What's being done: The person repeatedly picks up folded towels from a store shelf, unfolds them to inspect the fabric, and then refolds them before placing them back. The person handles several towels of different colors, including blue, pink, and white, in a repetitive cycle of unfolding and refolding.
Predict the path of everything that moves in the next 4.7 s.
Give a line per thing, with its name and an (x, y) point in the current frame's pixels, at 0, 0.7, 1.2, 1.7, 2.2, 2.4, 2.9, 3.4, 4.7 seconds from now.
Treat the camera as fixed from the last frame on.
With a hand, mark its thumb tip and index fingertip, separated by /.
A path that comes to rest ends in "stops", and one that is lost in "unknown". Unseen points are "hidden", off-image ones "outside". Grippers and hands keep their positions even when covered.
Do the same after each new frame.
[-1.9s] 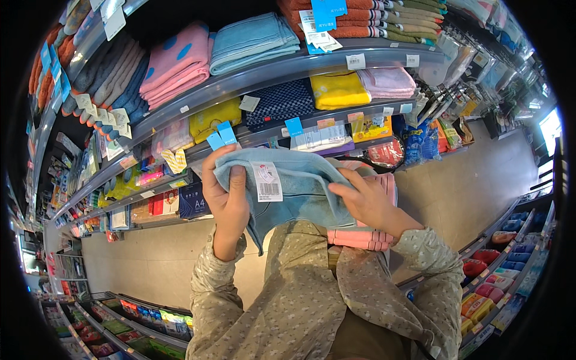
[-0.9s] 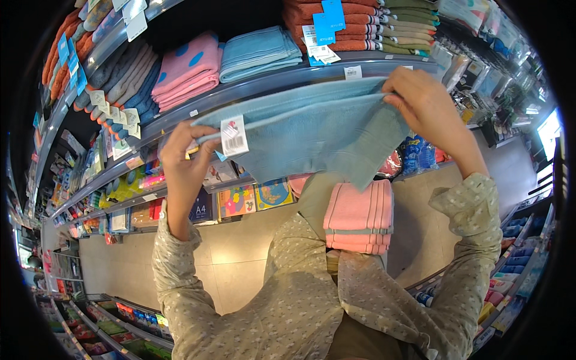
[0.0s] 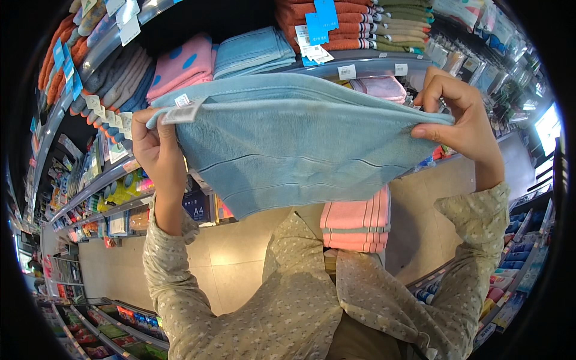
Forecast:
light blue striped towel: (295, 144) (309, 140) (325, 197) (336, 196) (321, 188) (325, 183) (347, 156) (344, 107) (325, 186)
left hand: (164, 115)/(165, 113) (163, 105)/(163, 102) (298, 93)/(299, 100) (292, 152)/(301, 156) (258, 148)/(266, 149) (251, 141)/(260, 135) (223, 138)/(217, 149) (213, 83)/(207, 93) (339, 148)/(339, 125)
right hand: (417, 129)/(429, 110) (446, 134)/(451, 114) (328, 169)/(324, 157) (330, 184)/(318, 176) (408, 186)/(379, 181) (394, 192)/(389, 170) (448, 169)/(446, 166) (451, 79)/(440, 60) (356, 166)/(342, 145)

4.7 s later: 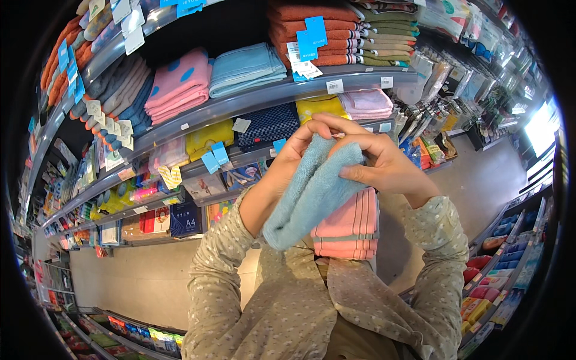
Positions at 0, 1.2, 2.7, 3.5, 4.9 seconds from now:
light blue striped towel: (313, 192) (297, 158) (246, 57) stops
bunch of folded blue towels: (345, 238) (345, 238) (345, 238) (347, 217) (322, 183)
folded pink striped towels: (351, 216) (351, 216) (351, 216) (343, 190) (348, 237)
left hand: (325, 156)/(326, 136) (269, 157)/(274, 149) (255, 89)/(258, 71) (335, 196)/(336, 190) (300, 190)/(317, 176)
right hand: (341, 172)/(328, 154) (320, 161)/(322, 125) (307, 113)/(309, 104) (351, 232)/(348, 222) (353, 178)/(361, 158)

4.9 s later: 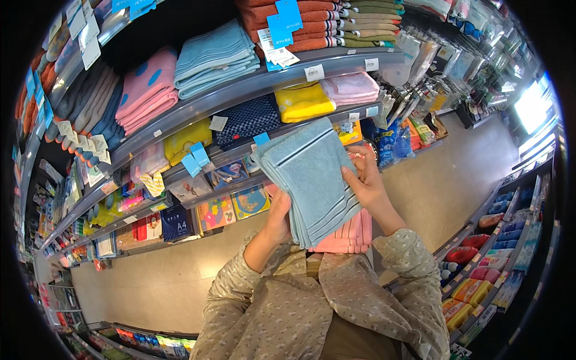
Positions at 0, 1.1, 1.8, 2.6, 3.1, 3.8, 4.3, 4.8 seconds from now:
bunch of folded blue towels: (308, 180) (320, 173) (311, 172) (303, 170) (186, 32) (201, 57) (212, 49) (209, 54)
folded pink striped towels: (349, 234) (349, 234) (349, 234) (349, 234) (349, 234) (349, 234) (349, 234) (336, 213)
left hand: (283, 192)/(301, 172) (329, 195)/(329, 163) (338, 195)/(331, 162) (286, 185)/(276, 155) (157, 40)/(148, 37) (197, 40)/(196, 33) (202, 47)/(197, 44) (324, 236)/(330, 216)
right hand: (341, 171)/(348, 149) (347, 165)/(338, 163) (334, 173)/(329, 159) (331, 162)/(328, 144) (207, 5)/outside (218, 30)/(213, 19) (216, 52)/(219, 42) (366, 224)/(364, 206)

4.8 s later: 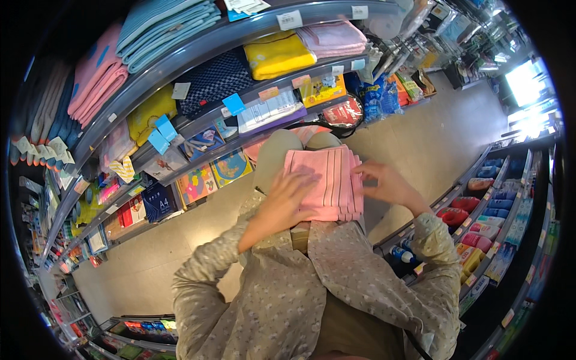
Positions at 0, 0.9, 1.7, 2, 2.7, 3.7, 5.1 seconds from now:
folded pink striped towels: (324, 182) (300, 149) outside outside (56, 120) (125, 99) (151, 10)
left hand: (312, 207)/(317, 184) (255, 141)/(273, 138) (100, 13)/(105, 6) (135, 12)/(132, 7) (80, 61)/(94, 32) (95, 89)/(143, 72) (141, 19)/(144, 9)
right hand: (358, 191)/(355, 171) (335, 129)/(319, 128) outside outside (207, 84)/(210, 25) (207, 82)/(217, 11) (160, 9)/outside

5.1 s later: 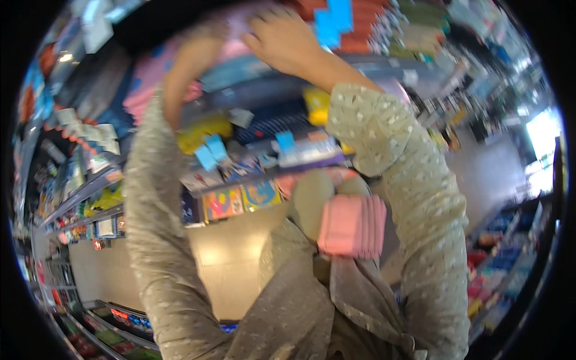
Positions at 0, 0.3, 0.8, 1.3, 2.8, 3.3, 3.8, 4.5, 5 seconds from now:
folded pink striped towels: (239, 36) (254, 40) stops
pink towel with brown stripes: (352, 225) (352, 225) (355, 227) (363, 176) (331, 229) (326, 219) (306, 163) (335, 197) (325, 200)
left hand: (220, 38)/(223, 28) (309, 187)/(313, 172) (335, 246)/(345, 231) (328, 209)/(337, 183) (351, 253)/(351, 220) (297, 193)/(302, 188) (184, 121)/(186, 115) (214, 185)/(231, 180) (206, 191)/(201, 179)
right hand: (247, 38)/(251, 25) (371, 173)/(376, 169) (367, 252)/(368, 234) (412, 185)/(402, 171) (367, 215)/(365, 209) (378, 214)/(377, 203) (421, 151)/(422, 143) (450, 199)/(451, 190) (446, 189)/(453, 179)

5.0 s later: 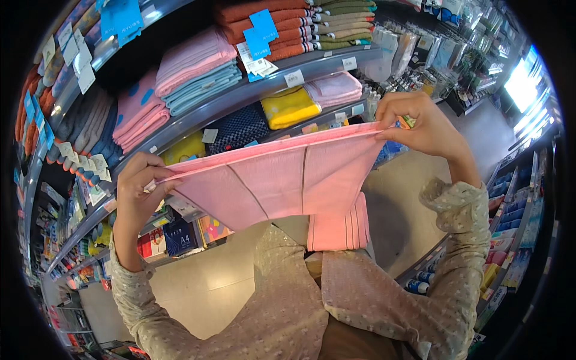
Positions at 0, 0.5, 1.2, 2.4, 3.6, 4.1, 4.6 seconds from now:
pink towel with brown stripes: (275, 178) (277, 149) (277, 139) (337, 156) (301, 150) (282, 162) (282, 149)
left hand: (175, 185)/(168, 174) (158, 165)/(153, 152) (228, 117)/(228, 115) (314, 180)/(310, 148) (263, 156)/(256, 143) (233, 137)/(247, 133) (234, 144)/(250, 139)
right hand: (385, 137)/(389, 125) (406, 104)/(407, 97) (352, 168)/(334, 146) (354, 121)/(347, 112) (341, 143)/(342, 124) (304, 152)/(300, 133) (311, 132)/(301, 126)

